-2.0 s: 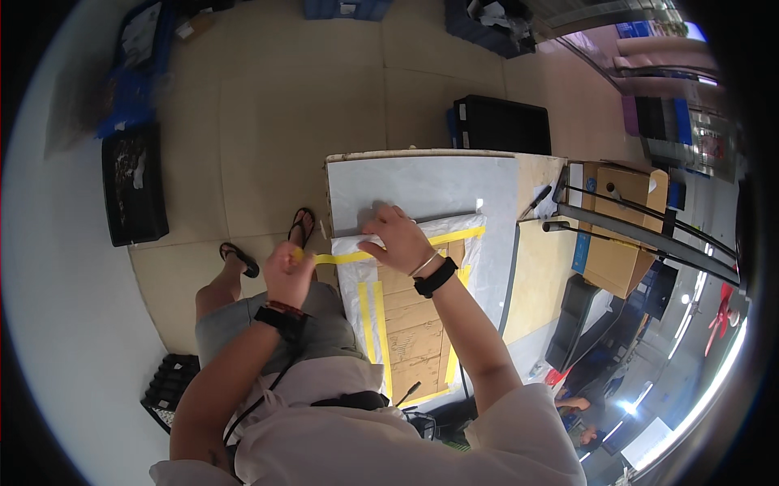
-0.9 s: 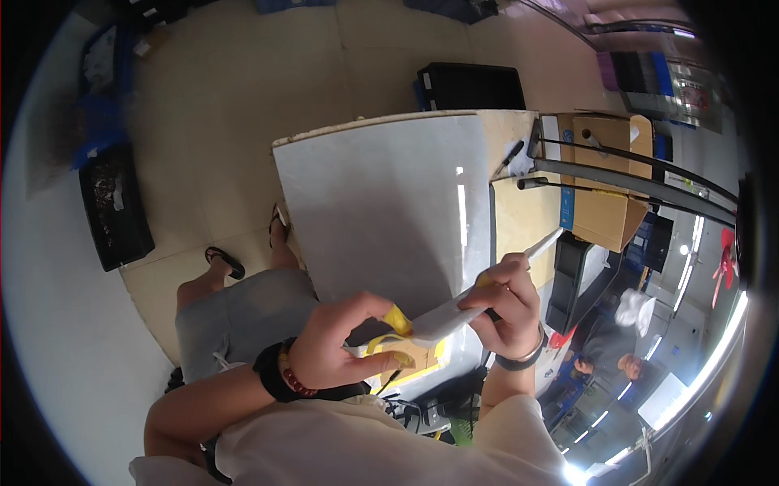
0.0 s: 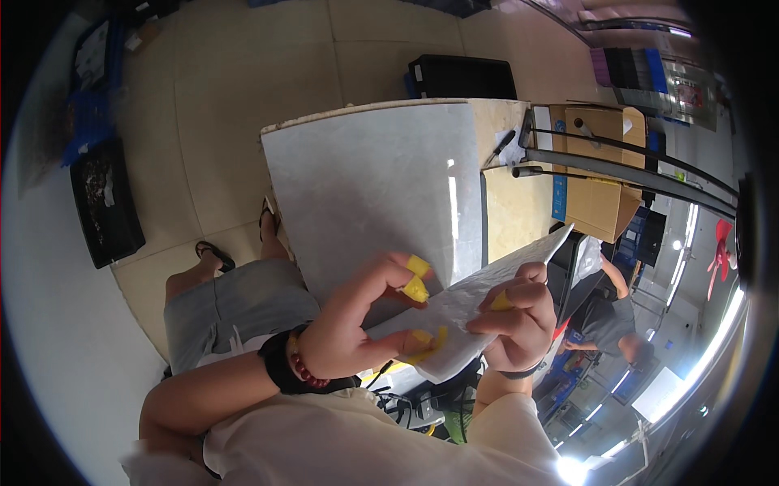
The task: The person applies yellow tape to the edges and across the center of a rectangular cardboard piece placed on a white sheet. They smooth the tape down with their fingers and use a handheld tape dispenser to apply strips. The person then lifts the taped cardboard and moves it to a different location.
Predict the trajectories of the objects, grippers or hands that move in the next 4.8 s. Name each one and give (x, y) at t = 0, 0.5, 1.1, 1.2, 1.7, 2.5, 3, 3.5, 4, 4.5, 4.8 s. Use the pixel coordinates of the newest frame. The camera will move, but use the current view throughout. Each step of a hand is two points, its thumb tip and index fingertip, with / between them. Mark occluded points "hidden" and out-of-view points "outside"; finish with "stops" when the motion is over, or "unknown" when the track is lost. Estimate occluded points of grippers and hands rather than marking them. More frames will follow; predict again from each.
cardboard panel wrapped in white sheet with yellow tape: (465, 316) (464, 317) (442, 259) (412, 260) (409, 285) (443, 341) outside (447, 351) (438, 317) (418, 290) (482, 329)
left hand: (425, 328)/(413, 294) (417, 370)/(419, 325) (314, 160)/(313, 146) (286, 140)/(290, 134) (291, 119)/(292, 104) (306, 137)/(307, 139) (331, 106)/(336, 109) (316, 106)/(323, 95) (338, 228)/(372, 214) (313, 190)/(345, 164) (367, 242)/(401, 224)
right hand: (465, 334)/(473, 322) (450, 343)/(463, 335) (500, 322)/(519, 314) (452, 341)/(468, 338) (351, 358)/(346, 361) (396, 375)/(399, 369) outside (311, 258)/(341, 244) (360, 301)/(390, 306) unknown

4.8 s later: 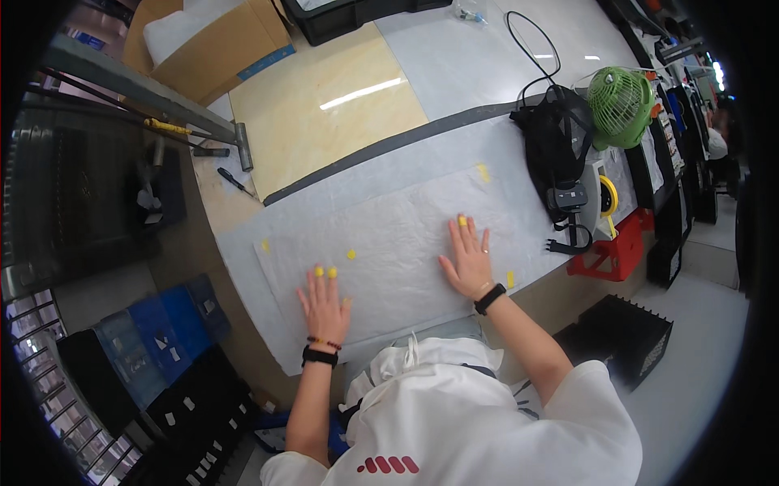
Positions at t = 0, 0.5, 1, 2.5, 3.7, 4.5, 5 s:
cardboard panel wrapped in white sheet with yellow tape: (383, 255) (384, 257) (382, 258) (388, 244) (299, 253) stops
gray tape dispenser with yellow tape roll: (601, 200) (601, 200) (601, 200) (601, 200) (638, 215) (484, 189) (475, 33)
left hand: (349, 301)/(329, 272) (366, 284)/(354, 255) (345, 280)/(326, 252) (281, 330)/(271, 323) (576, 189)/(581, 200) (445, 173)/(466, 158) (454, 17)/(466, 28)
right hand: (445, 257)/(457, 220) (427, 234)/(437, 197) (373, 278)/(356, 252) (519, 265)/(523, 260) (645, 239)/(645, 224) (525, 81)/(524, 63) (531, 127)/(531, 136)

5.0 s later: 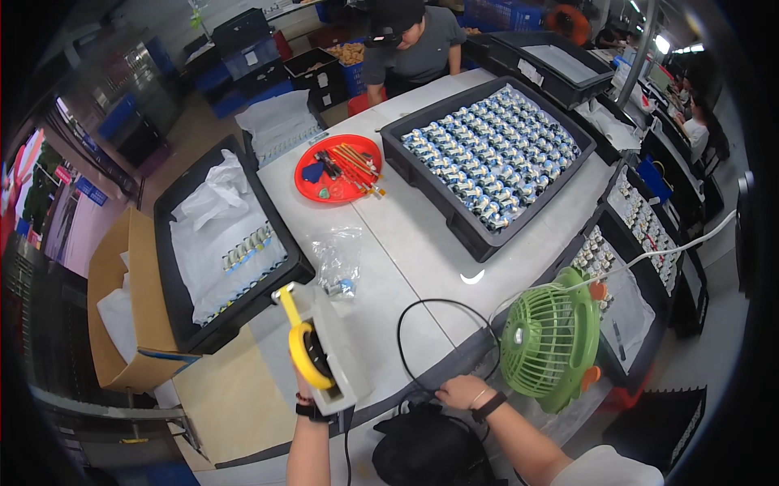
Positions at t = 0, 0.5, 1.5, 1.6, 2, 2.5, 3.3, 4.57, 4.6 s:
cardboard panel wrapped in white sheet with yellow tape: (262, 476) (262, 476) (262, 476) (262, 476) (262, 476) (324, 475) (309, 474) (189, 469) (179, 464)
gray tape dispenser with yellow tape roll: (321, 347) (395, 250) (409, 239) stops
left hand: (289, 345)/(322, 327) (378, 243)/(388, 246) (445, 268)/(381, 245) (442, 274)/(380, 248) (280, 477)/(262, 461) outside outside outside outside
right hand: (436, 393)/(444, 393) (427, 402)/(438, 404) (428, 404)/(437, 403) (427, 403)/(436, 401) (462, 451)/(455, 431) outside/(424, 475) outside outside outside

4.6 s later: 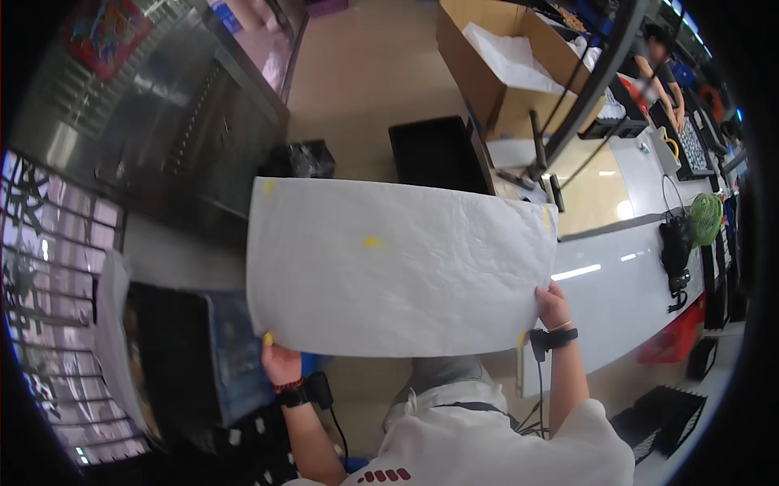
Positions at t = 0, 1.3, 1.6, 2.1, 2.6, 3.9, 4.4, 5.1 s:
cardboard panel wrapped in white sheet with yellow tape: (403, 267) (337, 53) (359, 18) (418, 5) outside (593, 10) (635, 31) (659, 46)
left hand: (266, 342)/(272, 325) (294, 62)/(298, 61) (309, 32)/(315, 35) (382, 11)/(385, 13) outside outside (619, 19)/(621, 23) (642, 32)/(641, 30)
right hand: (539, 290)/(534, 276) (386, 83)/(393, 80) (415, 45)/(422, 41) (444, 24)/(452, 23) (496, 4)/(504, 7) (603, 24)/(606, 29) (633, 43)/(636, 47) (669, 63)/(669, 65)

